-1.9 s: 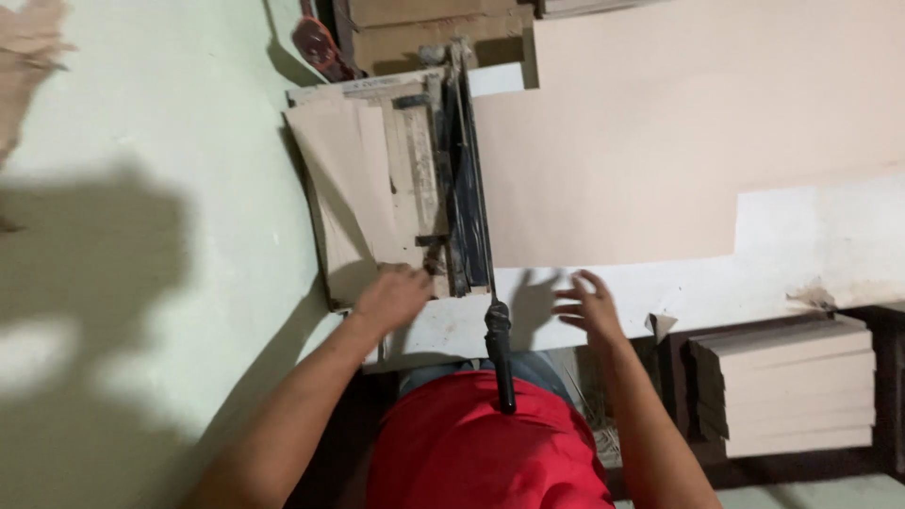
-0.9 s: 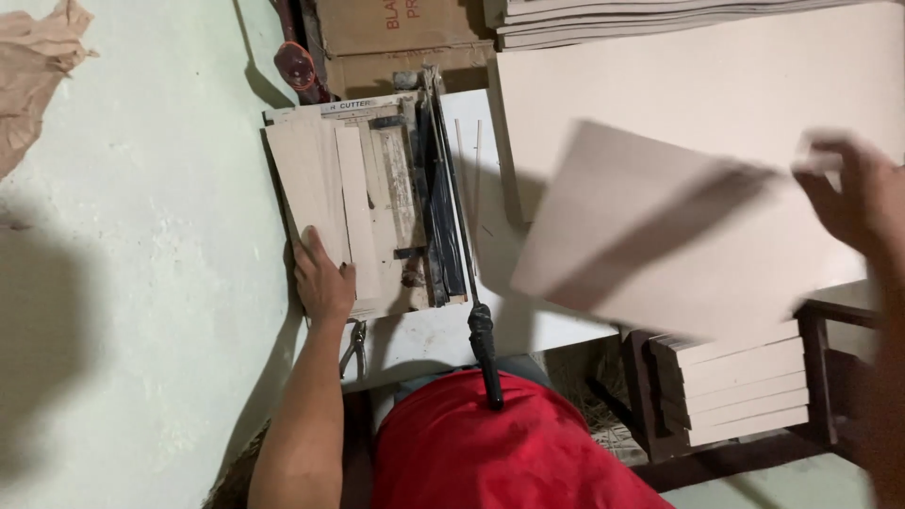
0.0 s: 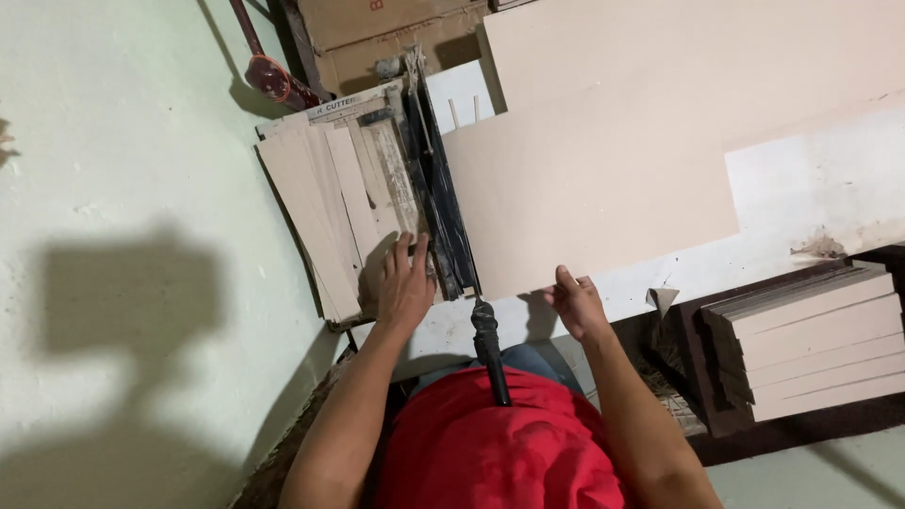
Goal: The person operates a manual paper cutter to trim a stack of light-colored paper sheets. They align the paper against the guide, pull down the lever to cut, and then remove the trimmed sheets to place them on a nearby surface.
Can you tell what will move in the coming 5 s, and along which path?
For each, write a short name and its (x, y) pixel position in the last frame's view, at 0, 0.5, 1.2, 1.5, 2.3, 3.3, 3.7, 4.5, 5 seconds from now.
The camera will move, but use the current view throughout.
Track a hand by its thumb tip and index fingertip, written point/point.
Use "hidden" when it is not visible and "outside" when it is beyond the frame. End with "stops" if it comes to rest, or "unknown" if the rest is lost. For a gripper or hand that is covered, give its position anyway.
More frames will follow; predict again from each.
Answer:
paper cutter lever with black handle: (474, 276) (474, 276) (474, 276) (474, 276) (470, 256) (477, 273) (477, 273) (477, 273) (470, 263)
beige paper sheet: (590, 191) (590, 192) (554, 153) (553, 156) (557, 155) (574, 146) (581, 150) (554, 163) (553, 161)
beige paper strip: hidden hidden hidden hidden (435, 184) (317, 203) (307, 211) hidden hidden
left hand: (431, 276)/(423, 235) (429, 262)/(422, 222) (456, 245)/(436, 192) (448, 246)/(430, 186) (448, 249)/(432, 186) (377, 286)/(382, 286) (373, 277)/(356, 253) (455, 243)/(426, 190) (450, 253)/(435, 193)
right hand: (560, 267)/(569, 279) (555, 280)/(562, 291) (522, 246)/(517, 261) (500, 263)/(503, 279) (484, 330)/(489, 290) (468, 267)/(469, 248) (564, 235)/(576, 247) (534, 242)/(535, 257) (468, 345)/(487, 293)

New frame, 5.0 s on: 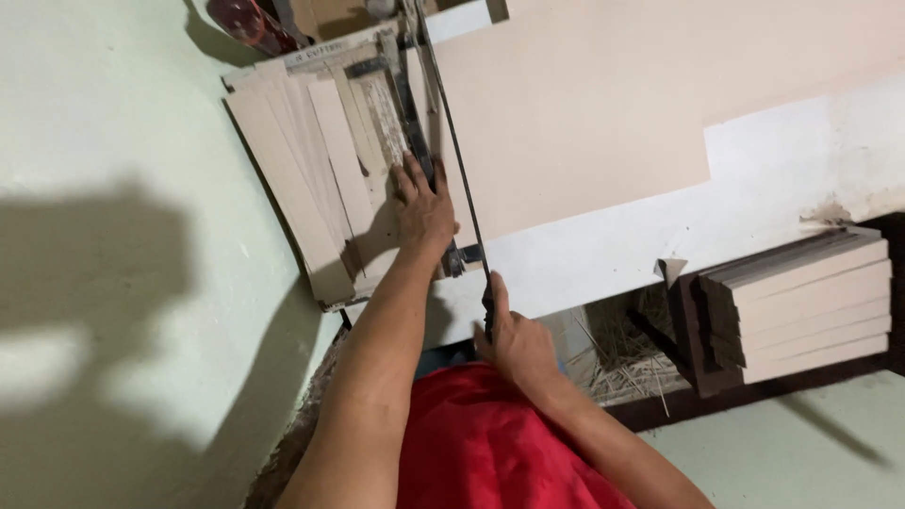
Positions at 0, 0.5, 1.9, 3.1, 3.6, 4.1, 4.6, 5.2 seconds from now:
paper cutter lever with black handle: (478, 238) (481, 251) (476, 229) (482, 250) (482, 250) (482, 250) (476, 228) (487, 255)
beige paper sheet: (568, 122) (576, 117) (554, 121) (556, 125) (540, 125) (541, 122) (547, 116) (547, 116)
beige paper strip: hidden hidden hidden (339, 184) (297, 204) stops
beige paper strip: hidden hidden hidden hidden hidden hidden (434, 131) (448, 152)
left hand: (451, 225)/(434, 158) (444, 184)/(441, 157) (456, 233)/(435, 165) (406, 274)/(401, 282) (424, 236)/(421, 205) (452, 228)/(433, 158) (453, 227)/(436, 156) (468, 223)/(467, 197)
right hand: (477, 327)/(497, 271) (496, 329)/(520, 270) (459, 336)/(492, 274) (583, 201)/(591, 214) (552, 212)/(550, 226) (504, 267)/(513, 245) (491, 312)/(498, 267) (497, 353)/(506, 279)

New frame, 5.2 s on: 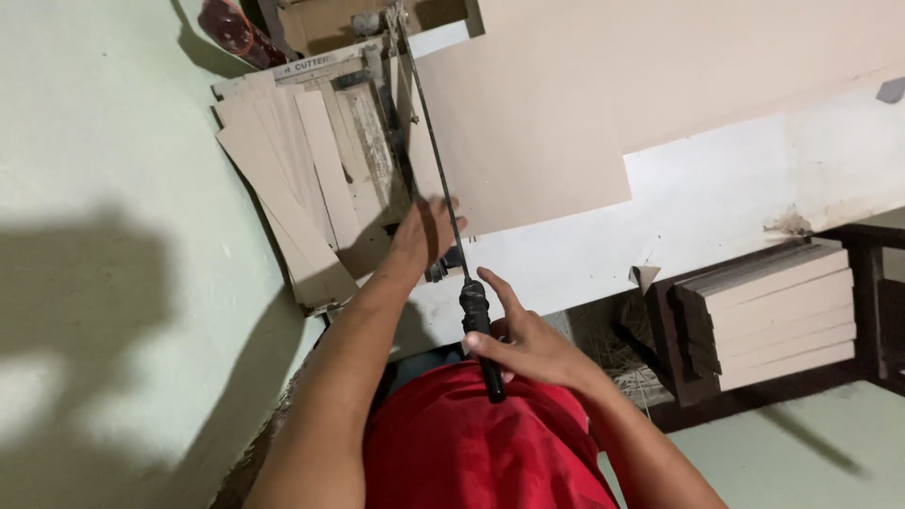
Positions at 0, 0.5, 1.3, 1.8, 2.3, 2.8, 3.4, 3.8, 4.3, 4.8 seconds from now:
paper cutter lever with black handle: (461, 254) (460, 252) (460, 252) (460, 252) (455, 237) (457, 243) (459, 254) (459, 254) (459, 254) (459, 242)
beige paper sheet: (522, 130) (522, 130) (503, 133) (499, 134) (506, 129) (506, 129) (507, 132) (484, 143) (489, 141) (498, 138)
beige paper strip: (426, 158) (288, 167) (269, 168) hidden hidden hidden hidden hidden hidden hidden
beige paper strip: hidden hidden hidden hidden (413, 143) (417, 140) (281, 171) (275, 177) hidden hidden
left hand: (446, 226)/(444, 202) (361, 270)/(360, 270) (347, 212)/(306, 167) (437, 226)/(410, 157) (430, 223)/(410, 156) (435, 223)/(422, 167) (349, 273)/(350, 278) (369, 256)/(368, 237) (432, 228)/(411, 173) (435, 226)/(421, 165)
right hand: (468, 345)/(479, 277) (536, 241)/(542, 234) (527, 219)/(526, 228) (483, 254)/(491, 248) (465, 312)/(472, 271) (454, 329)/(477, 275) (533, 211)/(542, 219) (506, 224)/(502, 240) (471, 268)/(480, 259) (461, 320)/(478, 273)

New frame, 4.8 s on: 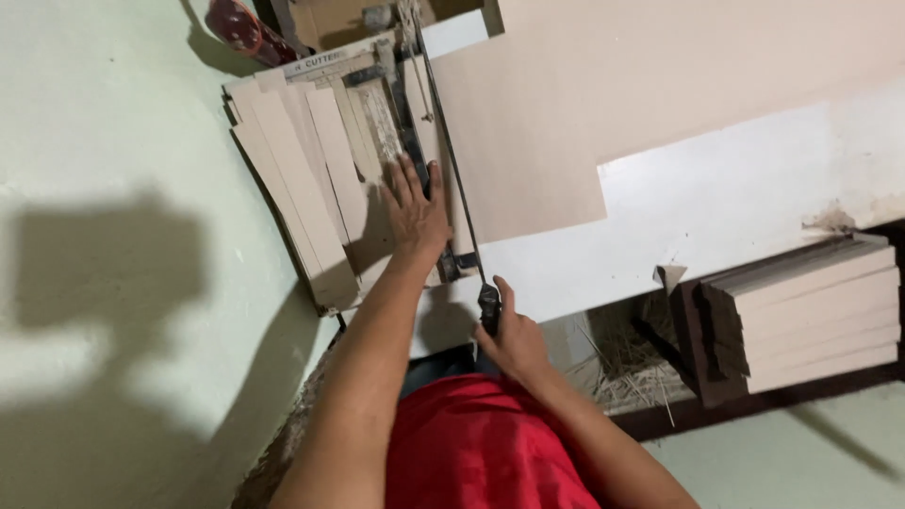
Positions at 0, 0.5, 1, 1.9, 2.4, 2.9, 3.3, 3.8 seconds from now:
beige paper sheet: (518, 137) (518, 137) (495, 146) (501, 136) (501, 136) (501, 136) (524, 152) (520, 175)
beige paper strip: (434, 148) (342, 182) (290, 184) hidden hidden hidden hidden hidden
beige paper strip: hidden hidden hidden (430, 142) (434, 150) (357, 181) (293, 188) (289, 181)
left hand: (451, 230)/(436, 168) (417, 277)/(410, 286) (420, 244)/(416, 208) (449, 232)/(429, 169) (449, 210)/(434, 170) (428, 279)/(422, 289) (368, 250)/(320, 206) (339, 236)/(286, 197)
right hand: (477, 329)/(495, 280) (544, 229)/(556, 227) (524, 229)/(522, 243) (480, 327)/(490, 279) (474, 344)/(495, 284) (558, 225)/(577, 199) (570, 232)/(568, 210) (580, 222)/(586, 198)

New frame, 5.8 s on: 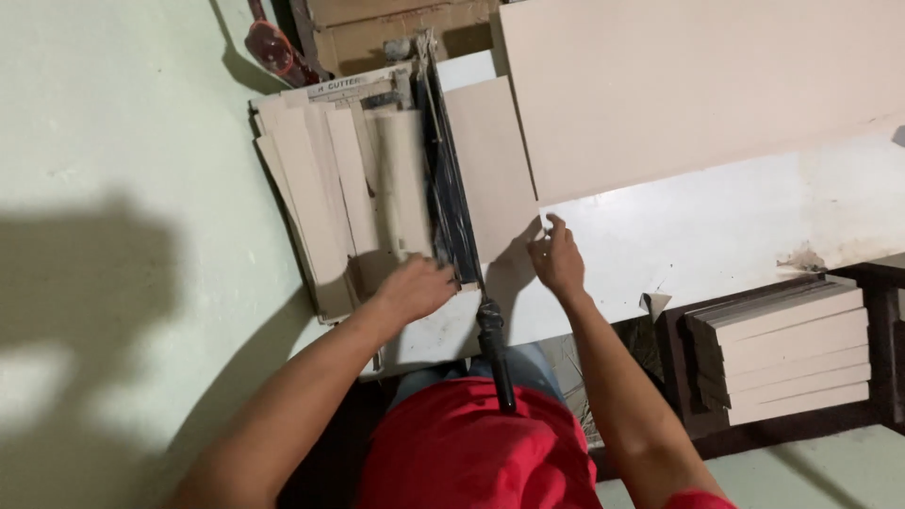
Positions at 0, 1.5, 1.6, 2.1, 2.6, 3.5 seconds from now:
beige paper sheet: (493, 173) (475, 179) (487, 177) (487, 177) (486, 178) (488, 196)
beige paper strip: (406, 187) (307, 220) (307, 220) (307, 220) (307, 220) hidden
beige paper strip: hidden hidden (444, 174) (444, 173) (411, 199) (301, 207)
left hand: (438, 283)/(435, 290) (453, 254)/(441, 192) (454, 254)/(440, 190) (455, 254)/(457, 195) (426, 294)/(423, 298) (344, 259)/(301, 221)
right hand: (533, 245)/(547, 218) (474, 345)/(492, 294) (483, 337)/(494, 291) (477, 349)/(497, 294) (489, 244)/(523, 226) (517, 241)/(523, 223)

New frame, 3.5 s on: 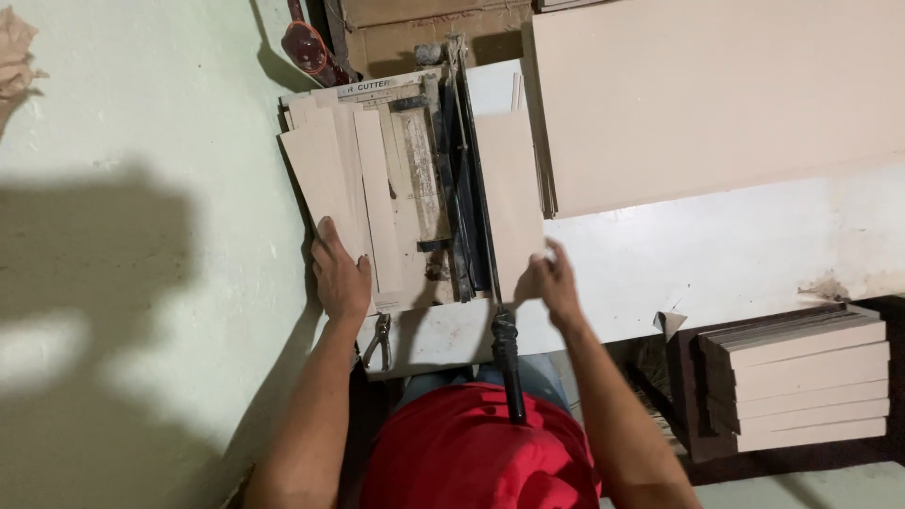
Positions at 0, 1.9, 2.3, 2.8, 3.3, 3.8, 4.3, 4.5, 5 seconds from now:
beige paper sheet: (511, 205) (496, 185) (495, 184) (468, 182) (472, 182) (475, 178) (458, 204) (360, 201) (331, 212)
beige paper strip: hidden (437, 205) (325, 204) (333, 216) (333, 216) (333, 216) (333, 216) hidden hidden
left hand: (364, 259)/(325, 220) (447, 297)/(448, 302) (369, 291)/(375, 290) (451, 253)/(455, 229) (469, 261)/(461, 199) (480, 259)/(465, 199) (466, 296)/(467, 290) (415, 303)/(409, 302) (374, 268)/(315, 226)
right hand: (537, 252)/(543, 234) (504, 249)/(528, 238) (512, 236)/(526, 228) (498, 244)/(493, 223) (501, 319)/(523, 277) (492, 353)/(518, 307) (492, 371)/(513, 315) (490, 374)/(511, 317) (565, 366)/(589, 330)

